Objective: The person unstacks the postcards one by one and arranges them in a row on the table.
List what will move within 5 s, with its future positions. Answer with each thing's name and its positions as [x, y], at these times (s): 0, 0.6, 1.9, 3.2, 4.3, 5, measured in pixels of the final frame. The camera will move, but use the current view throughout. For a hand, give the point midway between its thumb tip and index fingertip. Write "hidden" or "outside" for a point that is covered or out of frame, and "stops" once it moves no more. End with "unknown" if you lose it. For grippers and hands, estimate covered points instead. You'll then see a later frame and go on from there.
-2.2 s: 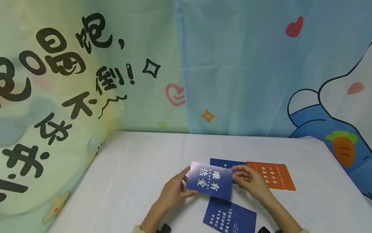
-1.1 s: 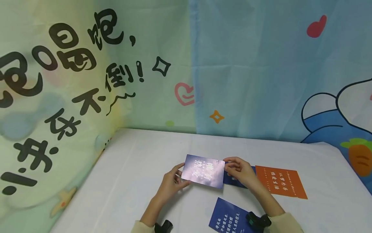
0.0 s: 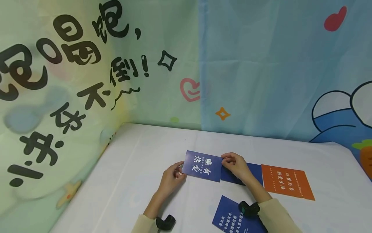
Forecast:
left hand: [192, 167] [192, 166] [193, 168] [204, 174] [219, 196] [225, 212]
right hand: [228, 158] [228, 157] [228, 161] [244, 173] [259, 199] [267, 217]

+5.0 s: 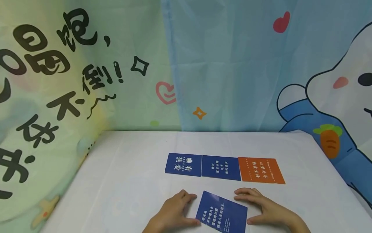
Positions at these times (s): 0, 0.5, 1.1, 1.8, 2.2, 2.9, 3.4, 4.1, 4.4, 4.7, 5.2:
blue postcard with several lines of white text: [221, 213] [221, 212] [221, 211] [221, 209] [222, 208] [221, 205] [219, 201] [208, 188] [204, 181] [197, 177] [187, 169]
left hand: [206, 206] [208, 206] [208, 204] [208, 202] [209, 202] [207, 196] [206, 196] [196, 184] [192, 180] [186, 177] [176, 171]
right hand: [244, 205] [244, 199] [244, 204] [244, 203] [243, 201] [244, 199] [245, 194] [235, 180] [230, 173] [224, 168] [214, 161]

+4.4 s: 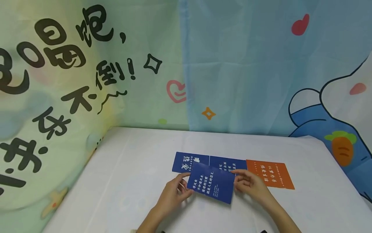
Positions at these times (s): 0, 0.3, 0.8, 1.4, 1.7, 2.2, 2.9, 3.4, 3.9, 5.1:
blue postcard with several lines of white text: [211, 182] [205, 177] [194, 169] [184, 164] [179, 162] [172, 161] [162, 160] [158, 159] stops
left hand: [200, 180] [194, 176] [184, 170] [174, 165] [170, 164] [162, 163] [154, 162] [151, 162] stops
right hand: [238, 175] [232, 170] [222, 162] [211, 156] [206, 154] [200, 153] [192, 154] [183, 151] stops

